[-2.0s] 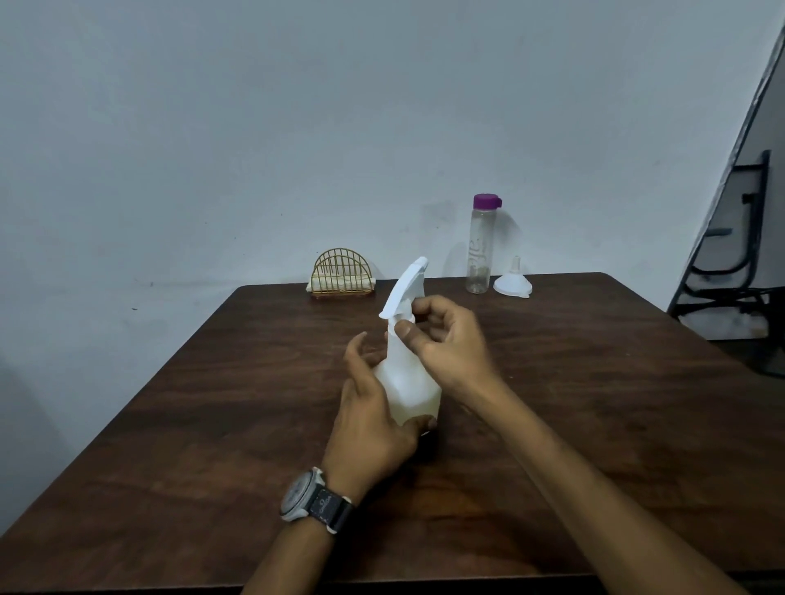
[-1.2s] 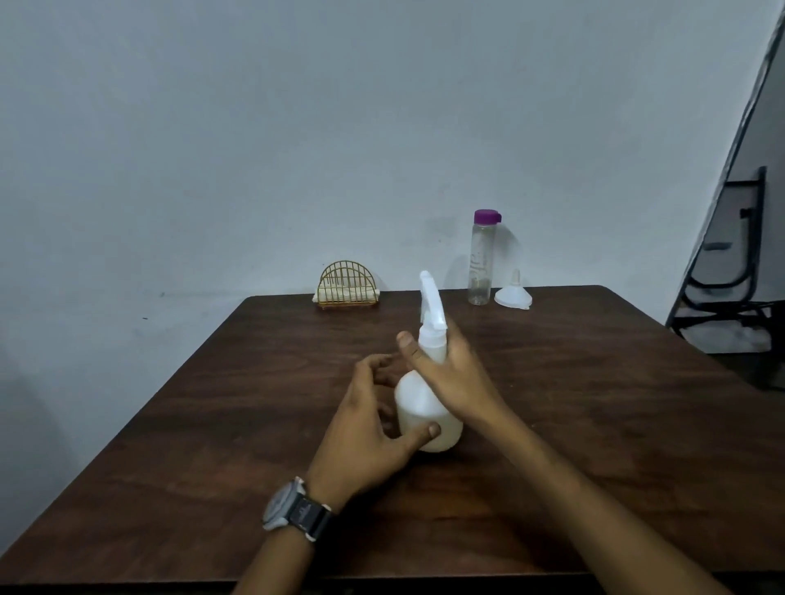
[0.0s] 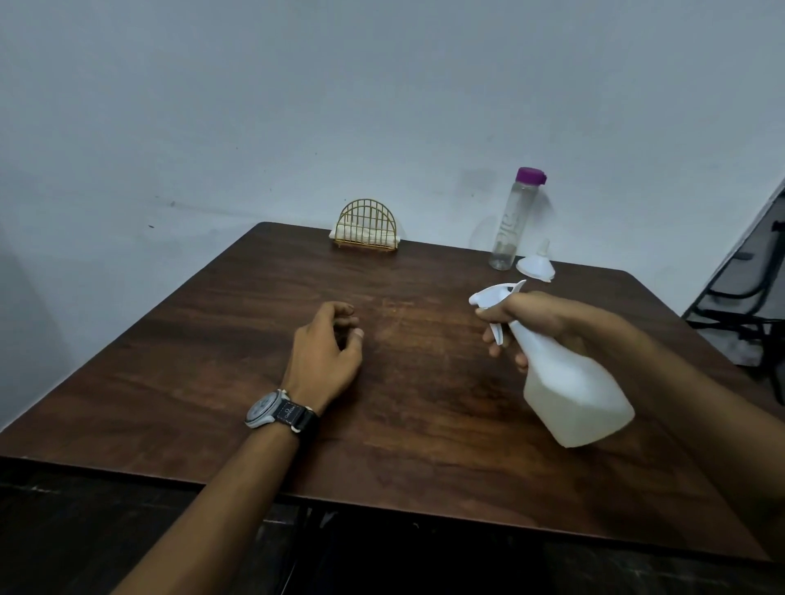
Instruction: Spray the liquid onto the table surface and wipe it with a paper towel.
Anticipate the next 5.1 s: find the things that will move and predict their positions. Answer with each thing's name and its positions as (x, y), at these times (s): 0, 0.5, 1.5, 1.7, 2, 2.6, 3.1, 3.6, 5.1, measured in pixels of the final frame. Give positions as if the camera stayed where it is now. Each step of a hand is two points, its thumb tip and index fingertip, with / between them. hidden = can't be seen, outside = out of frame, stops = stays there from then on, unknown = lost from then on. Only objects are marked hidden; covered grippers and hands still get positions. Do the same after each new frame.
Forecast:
white plastic spray bottle: (559, 372) (565, 379) (612, 406) (597, 433) (595, 438) (638, 443) (661, 436) (637, 432) (567, 351)
right hand: (481, 318)/(492, 346) (488, 324)/(499, 348) (514, 341)/(512, 354) (481, 372)/(490, 399) (477, 379)/(490, 402) (525, 350)/(519, 355) (561, 346)/(580, 371) (527, 347)/(541, 368) (528, 367)/(563, 321)

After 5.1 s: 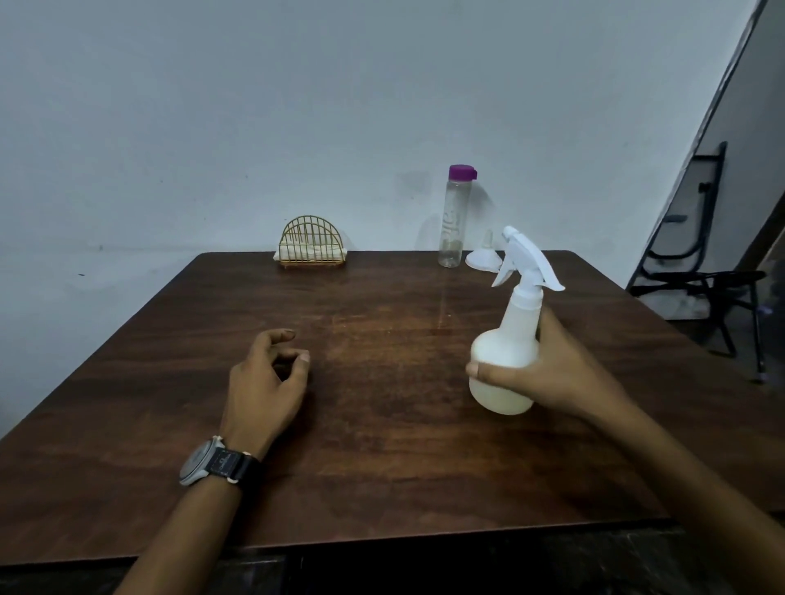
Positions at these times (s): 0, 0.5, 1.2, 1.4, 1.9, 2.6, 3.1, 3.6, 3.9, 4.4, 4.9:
white plastic spray bottle: (512, 341) (437, 261) (394, 228) stops
left hand: (306, 355)/(294, 333) (300, 331)/(288, 316) (293, 324)/(285, 314) stops
right hand: (470, 365)/(502, 313) (403, 279)/(433, 255) (362, 243)/(414, 226) (343, 238)/(350, 220) (346, 243)/(336, 244) (333, 248)/(338, 244) (335, 243)/(338, 243) (328, 227)/(336, 229) (332, 244)/(334, 238) (337, 243)/(336, 244) (350, 196)/(345, 202)

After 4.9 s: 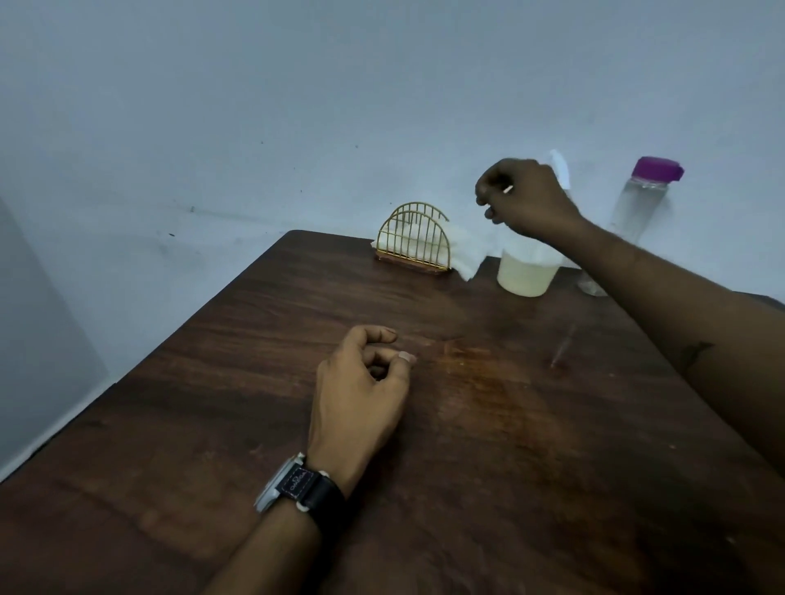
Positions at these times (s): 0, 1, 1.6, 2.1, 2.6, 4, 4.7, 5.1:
white paper towel: (459, 247) (454, 223) (523, 368) (683, 453) (672, 444) (527, 454) (516, 347) (665, 374)
left hand: (406, 353)/(398, 339) (405, 350)/(394, 335) (491, 346)/(458, 329) (598, 429)/(614, 362) (585, 364)/(612, 346) (417, 406)/(412, 387) (378, 408)/(405, 352) (393, 408)/(421, 347)
right hand: (493, 186)/(483, 193) (490, 208)/(487, 224) (542, 352)/(549, 331) (738, 412)/(670, 357) (737, 410)/(678, 382) (491, 466)/(503, 403) (493, 346)/(499, 319) (628, 365)/(635, 342)

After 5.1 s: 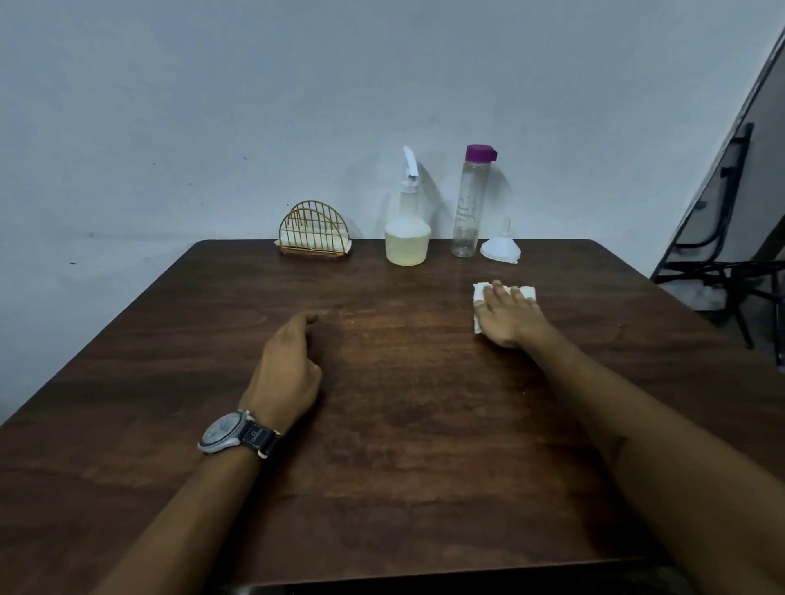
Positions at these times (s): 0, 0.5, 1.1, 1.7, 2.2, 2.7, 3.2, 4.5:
white paper towel: (500, 302) (338, 328) (453, 329) (491, 351) (383, 380) (593, 386) (367, 376) (395, 346)
left hand: (295, 362)/(313, 313) (286, 366)/(298, 309) (302, 347)/(310, 314) (326, 335)/(327, 317) (338, 341)/(336, 325) (441, 360)/(434, 337) (306, 348)/(304, 332) (311, 308)/(311, 292)
right hand: (478, 301)/(487, 285) (316, 341)/(323, 317) (427, 331)/(435, 308) (471, 354)/(475, 326) (350, 395)/(360, 355) (567, 389)/(569, 356) (335, 392)/(347, 353) (372, 361)/(381, 326)

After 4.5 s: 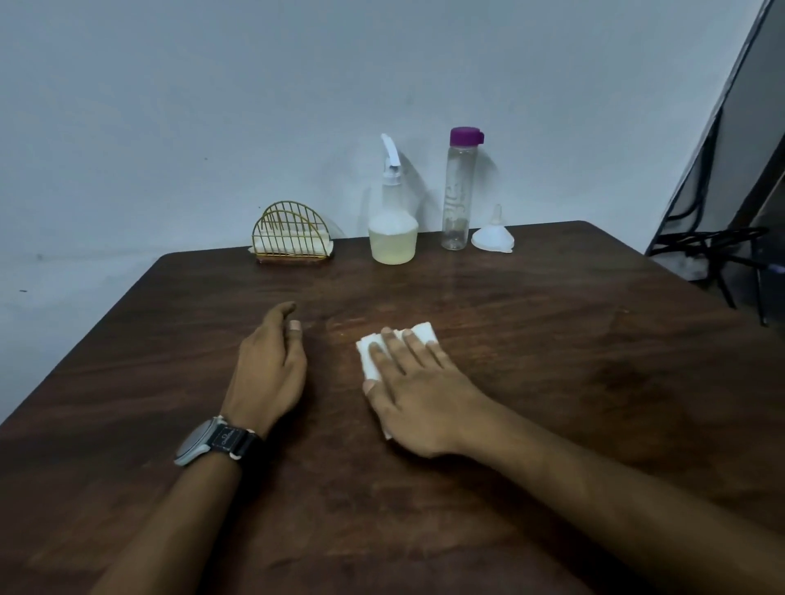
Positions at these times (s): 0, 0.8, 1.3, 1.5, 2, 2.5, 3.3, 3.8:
white paper towel: (392, 358) (541, 357) (432, 468) (347, 462) (391, 515) (547, 459) outside outside
left hand: (294, 324)/(292, 306) (295, 330)/(293, 315) (279, 370)/(280, 353) (275, 427)/(281, 398) (247, 480)/(255, 432) (478, 407)/(484, 377) (750, 534)/(749, 456) outside
right hand: (369, 379)/(374, 337) (516, 367)/(517, 332) (385, 503)/(399, 420) (297, 523)/(305, 431) (367, 574)/(352, 479) (562, 384)/(499, 395) outside outside

